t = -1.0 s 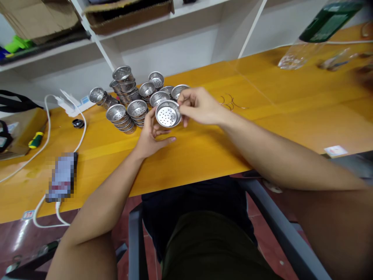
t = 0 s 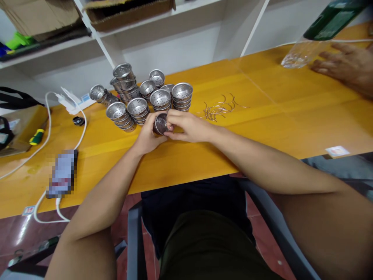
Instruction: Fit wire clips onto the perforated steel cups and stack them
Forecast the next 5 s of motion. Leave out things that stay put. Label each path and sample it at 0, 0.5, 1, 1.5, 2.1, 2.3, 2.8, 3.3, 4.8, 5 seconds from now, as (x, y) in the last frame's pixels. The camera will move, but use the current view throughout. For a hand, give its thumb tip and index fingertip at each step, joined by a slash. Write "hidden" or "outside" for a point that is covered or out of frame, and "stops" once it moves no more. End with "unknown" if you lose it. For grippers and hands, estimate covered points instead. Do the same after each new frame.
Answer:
perforated steel cup: (161, 124) (163, 126) (163, 124) (163, 125) (163, 125) (162, 124) (188, 113) (202, 99) stops
left hand: (168, 136)/(165, 114) (173, 137)/(164, 116) (173, 136)/(162, 115) (172, 136)/(162, 115) (172, 136)/(162, 114) (172, 138)/(160, 113) (173, 142)/(167, 118) (172, 138)/(170, 125) (171, 138)/(170, 127) (172, 139)/(168, 120)
right hand: (165, 134)/(173, 132) (168, 127)/(179, 125) (202, 112)/(198, 112) (206, 113)/(210, 110) unknown

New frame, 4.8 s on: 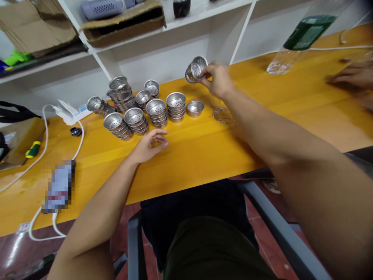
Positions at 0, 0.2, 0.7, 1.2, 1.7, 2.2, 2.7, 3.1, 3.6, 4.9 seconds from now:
perforated steel cup: (199, 67) (200, 75) (158, 127) (163, 132) (162, 131) (164, 133) (168, 132) (195, 94) (196, 104) (196, 105)
perforated steel cup: (191, 75) (187, 81) (150, 136) (154, 139) (152, 138) (155, 140) (163, 145) (162, 141) (162, 138) (165, 138)
left hand: (168, 146)/(166, 134) (169, 146)/(165, 128) (166, 142)/(156, 121) (170, 144)/(165, 127) (167, 144)/(163, 126) (169, 146)/(163, 126) (166, 143)/(168, 131) (168, 152)/(167, 126) (172, 149)/(162, 122) (174, 152)/(168, 124)
right hand: (191, 80)/(196, 80) (193, 92)/(195, 89) (165, 141)/(161, 135) (168, 138)/(174, 133) (170, 136)/(177, 133) (214, 111)/(221, 110) (185, 133)/(176, 112) (185, 112)/(185, 89) (187, 112)/(196, 105) (166, 147)/(173, 140)

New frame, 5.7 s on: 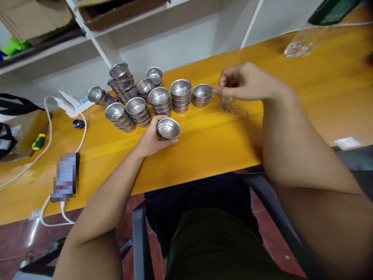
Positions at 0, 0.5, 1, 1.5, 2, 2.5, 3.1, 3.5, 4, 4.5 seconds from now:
perforated steel cup: (168, 129) (172, 123) (211, 69) (202, 88) stops
perforated steel cup: (146, 86) (146, 86) (146, 86) (146, 86) (146, 86) (146, 86) (141, 88) (148, 82) (147, 59) (164, 123)
perforated steel cup: hidden hidden hidden hidden hidden hidden hidden hidden (139, 70) (155, 128)
left hand: (177, 142)/(168, 119) (174, 139)/(166, 118) (173, 137)/(169, 118) (174, 138)/(170, 120) (175, 138)/(170, 119) (175, 139)/(170, 121) (174, 139)/(170, 123) (173, 139)/(170, 123) (170, 134)/(163, 114) (173, 139)/(167, 116)
right hand: (206, 99)/(222, 95) (203, 99)/(207, 92) (193, 85)/(193, 61) (189, 97)/(191, 85) (189, 91)/(191, 82) (192, 59)/(190, 60) (143, 110)/(150, 98) (125, 74)/(146, 88) (140, 35)/(151, 65) (172, 131)/(173, 132)

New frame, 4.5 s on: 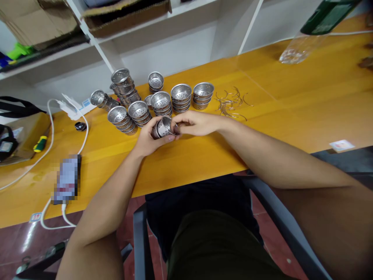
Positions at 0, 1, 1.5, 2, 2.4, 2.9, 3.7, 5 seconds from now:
perforated steel cup: (166, 126) (167, 128) (168, 127) (166, 125) (173, 126) (205, 80) (203, 85) (202, 86)
perforated steel cup: (157, 131) (157, 132) (156, 132) (159, 133) (163, 135) (164, 134) (164, 135) (165, 123)
left hand: (175, 141)/(168, 119) (175, 141)/(169, 124) (174, 139)/(166, 120) (170, 131)/(167, 122) (172, 138)/(171, 123) stops
right hand: (174, 134)/(175, 135) (170, 134)/(178, 127) (174, 116)/(182, 118) (184, 133)/(186, 124) (176, 138)/(166, 122) (198, 90)/(199, 84) (195, 86)/(193, 75) (189, 92)/(179, 88)

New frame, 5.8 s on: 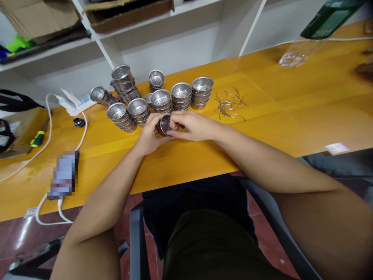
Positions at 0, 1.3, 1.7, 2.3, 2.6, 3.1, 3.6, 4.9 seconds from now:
perforated steel cup: (167, 124) (112, 106) stops
curved wire clip: (189, 126) (189, 126) (188, 126) (194, 124) (197, 122) hidden hidden hidden
left hand: (175, 138)/(169, 116) (122, 112)/(105, 99) (124, 109)/(107, 97) (122, 105)/(108, 99) (127, 108)/(109, 99) (124, 108)/(108, 99) (128, 107)/(110, 97) (107, 106)/(96, 98)
right hand: (166, 134)/(176, 129) (193, 125)/(197, 121) (189, 123)/(190, 117) (198, 126)/(197, 128) (200, 125)/(201, 124) (197, 126)/(197, 123) (195, 130)/(195, 126) (159, 90)/(157, 83)

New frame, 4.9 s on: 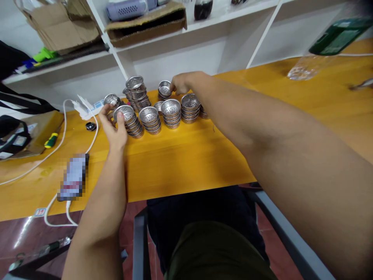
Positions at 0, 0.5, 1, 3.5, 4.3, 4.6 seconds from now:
perforated steel cup: (165, 88) (164, 68) (168, 125) (172, 127) (158, 100) (145, 108)
left hand: (120, 113)/(110, 104) (118, 114)/(102, 103) (179, 139)/(165, 112) (179, 142)/(166, 119) (179, 145)/(177, 137) (177, 144)/(175, 136)
right hand: (168, 98)/(167, 91) (169, 77)/(170, 74) (176, 133)/(174, 131) unknown

